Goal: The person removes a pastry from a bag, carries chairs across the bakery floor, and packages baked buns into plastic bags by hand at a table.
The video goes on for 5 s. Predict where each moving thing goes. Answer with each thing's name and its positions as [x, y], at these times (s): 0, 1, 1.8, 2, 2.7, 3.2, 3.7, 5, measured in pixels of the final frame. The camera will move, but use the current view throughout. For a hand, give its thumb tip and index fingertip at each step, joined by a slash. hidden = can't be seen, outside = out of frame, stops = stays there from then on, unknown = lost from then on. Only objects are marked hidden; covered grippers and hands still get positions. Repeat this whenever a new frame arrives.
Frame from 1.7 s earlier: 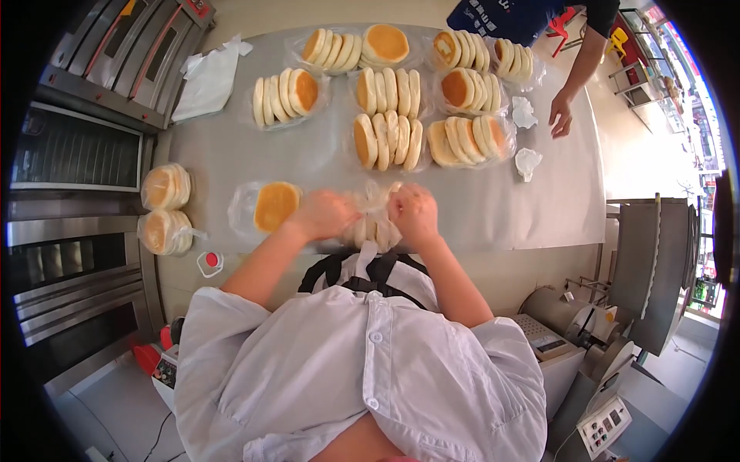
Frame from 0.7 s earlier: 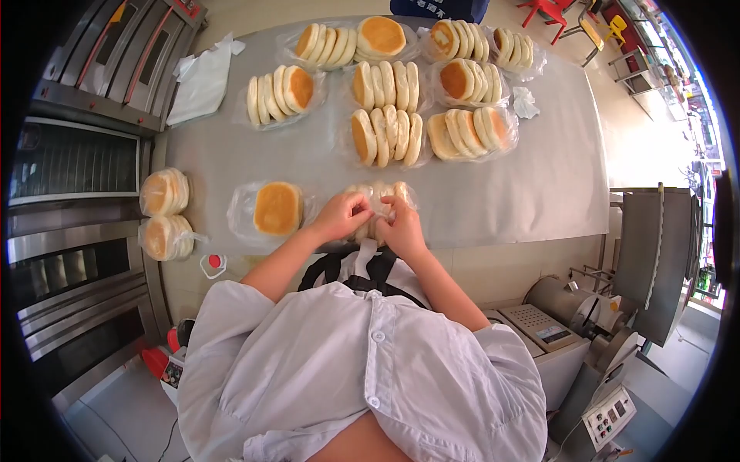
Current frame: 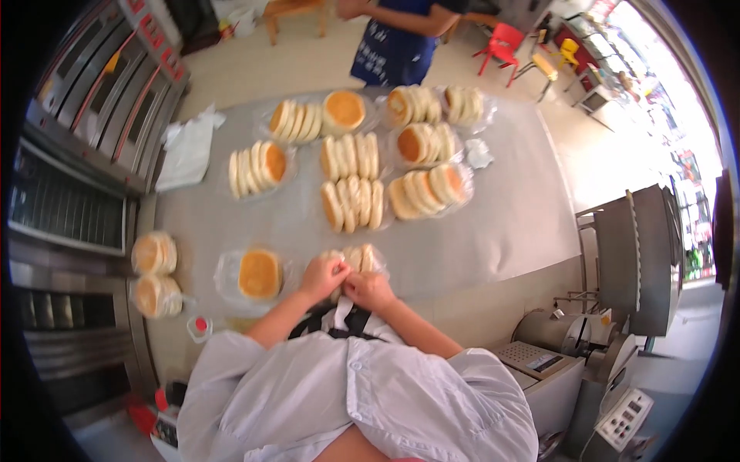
clear plastic bag of buns: [353, 268] [359, 270] [360, 268] [358, 267] [359, 272] [356, 270] [351, 273] [292, 262]
left hand: [350, 270]/[343, 270] [349, 266]/[340, 261] [341, 271]/[341, 262] [344, 272]/[343, 269] [350, 273]/[350, 268] [346, 277]/[348, 273] [346, 270]/[347, 266] [258, 263]/[275, 252]
right hand: [347, 283]/[352, 282] [348, 271]/[353, 270] [345, 276]/[348, 274] [348, 274]/[352, 268] [343, 266]/[353, 240] [356, 281]/[356, 272] [355, 263]/[349, 264] [318, 235]/[315, 222]

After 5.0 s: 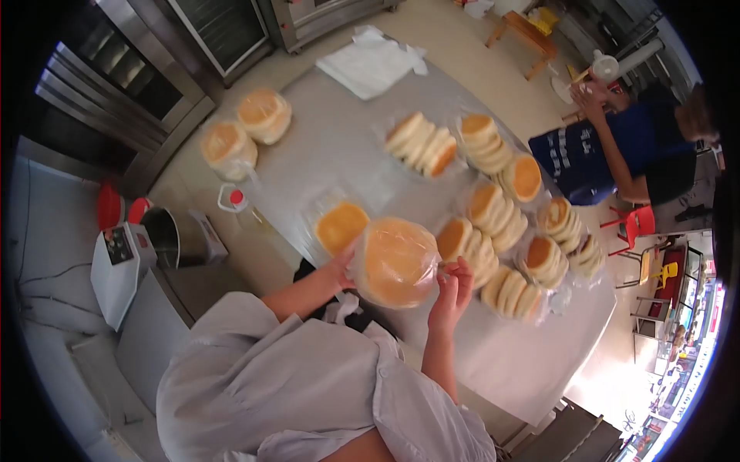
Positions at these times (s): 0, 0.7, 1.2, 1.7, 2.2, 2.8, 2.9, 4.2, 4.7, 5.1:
clear plastic bag of buns: [397, 263] [297, 77] stops
clear plastic bag of buns: [421, 144] [421, 144] [421, 144] [422, 138] [426, 141] [445, 333] [441, 336] [438, 333] [424, 330] [416, 316]
left hand: [365, 232]/[388, 238] [290, 47]/[302, 58] [340, 68]/[344, 59] [403, 109]/[400, 116] [423, 99]/[428, 113] [397, 315]/[396, 316] [395, 319]/[395, 316] [424, 321]/[423, 326] [422, 324]/[425, 323] [397, 317]/[393, 313]
right hand: [447, 275]/[450, 259] [316, 78]/[316, 83] [421, 165]/[428, 167] [455, 153]/[455, 154] [488, 159]/[475, 153] [414, 344]/[428, 310] [410, 351]/[422, 323] [419, 348]/[425, 348] [419, 323]/[434, 290] [421, 309]/[422, 309]

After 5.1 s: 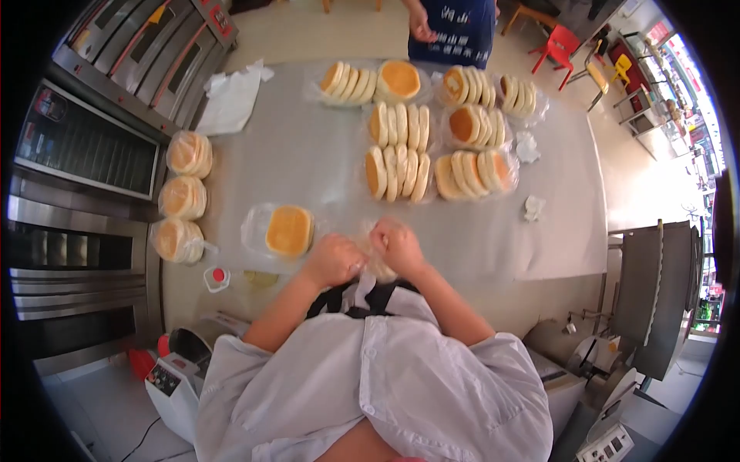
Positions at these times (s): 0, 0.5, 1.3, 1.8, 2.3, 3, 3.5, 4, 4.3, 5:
clear plastic bag of buns: [372, 248] [382, 251] [381, 236] [379, 237] [386, 240] [384, 242] [387, 243] stops
left hand: [359, 261]/[354, 260] [366, 247]/[373, 245] [372, 248]/[366, 247] [375, 265]/[367, 264] [377, 243]/[374, 249] [377, 252]/[375, 245] [378, 249]/[378, 246] [379, 220]/[376, 212] [374, 240]/[374, 227] [385, 257]/[383, 253]
right hand: [373, 239]/[378, 240] [396, 226]/[398, 233] [385, 218]/[384, 226] [373, 247]/[378, 245] [375, 265]/[381, 261] [389, 246]/[389, 246] [385, 252]/[387, 252] [377, 257]/[379, 252] [380, 256]/[387, 255] [381, 248]/[392, 246]

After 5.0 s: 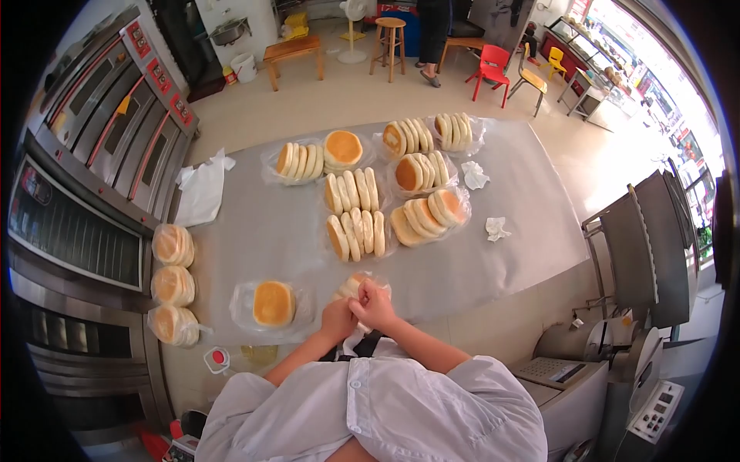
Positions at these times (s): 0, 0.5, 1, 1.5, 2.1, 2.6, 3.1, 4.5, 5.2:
clear plastic bag of buns: [362, 297] [361, 297] [364, 298] [358, 298] [359, 297] [357, 297] [357, 301] [262, 323] [202, 326]
left hand: [359, 310]/[358, 307] [354, 306]/[356, 303] [355, 312]/[356, 306] [352, 306]/[349, 304] [348, 307]/[347, 299] [328, 302]/[342, 305] [326, 289]/[329, 290] [245, 328]/[247, 321] [186, 330]/[193, 331]
right hand: [352, 303]/[362, 299] [361, 303]/[363, 292] [358, 306]/[355, 299] [358, 303]/[354, 300] [362, 299]/[363, 295] [359, 300]/[360, 298] [386, 291]/[389, 285] [270, 309]/[269, 290] [207, 325]/[220, 310]

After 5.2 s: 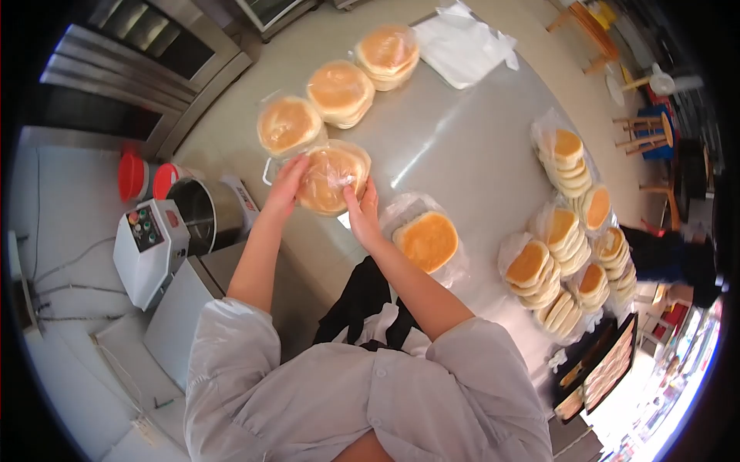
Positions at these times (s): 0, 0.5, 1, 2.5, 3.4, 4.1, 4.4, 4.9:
clear plastic bag of buns: [531, 273] [531, 273] [532, 272] [529, 378] [515, 361] [509, 355] stops
left hand: [309, 163]/[309, 161] [471, 264]/[481, 241] [522, 255]/[517, 249] [531, 373]/[532, 370] [515, 366]/[510, 362] [506, 353]/[510, 355] [523, 360]/[525, 364] [507, 350]/[508, 347]
right hand: [346, 190]/[369, 179] [486, 310]/[487, 303] [529, 300]/[530, 297] [536, 376]/[542, 377] [522, 374]/[525, 376] [512, 346]/[523, 339] [496, 338]/[515, 324] [521, 343]/[520, 340]

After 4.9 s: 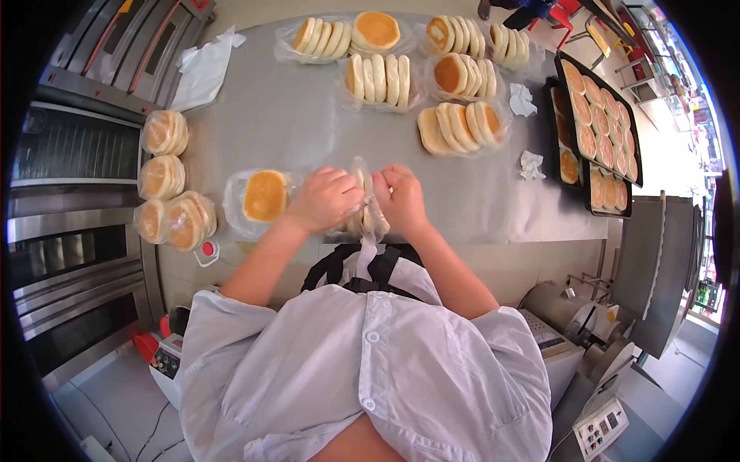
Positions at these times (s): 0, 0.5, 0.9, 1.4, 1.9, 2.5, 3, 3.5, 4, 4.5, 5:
clear plastic bag of buns: [365, 206] [360, 204] [357, 202] [380, 207] [372, 205] [378, 208] [380, 217] [382, 205] [380, 201] [380, 209] [386, 208]
left hand: [354, 203]/[346, 200] [331, 190]/[338, 199] [359, 203]/[355, 198] [382, 211]/[375, 208] [369, 197]/[365, 197] [385, 202]/[385, 199] [385, 176]/[394, 174] [386, 205]/[386, 200] [394, 217]/[397, 209] [387, 206]/[392, 203] [384, 209]/[388, 205]
right hand: [375, 184]/[377, 183] [401, 172]/[398, 185] [384, 169]/[387, 183] [397, 187]/[400, 189] [382, 203]/[381, 204] [390, 207]/[394, 207] [381, 212]/[389, 211] [385, 207]/[394, 205] [374, 212]/[384, 192] [401, 214]/[407, 203] [397, 197]/[393, 192]

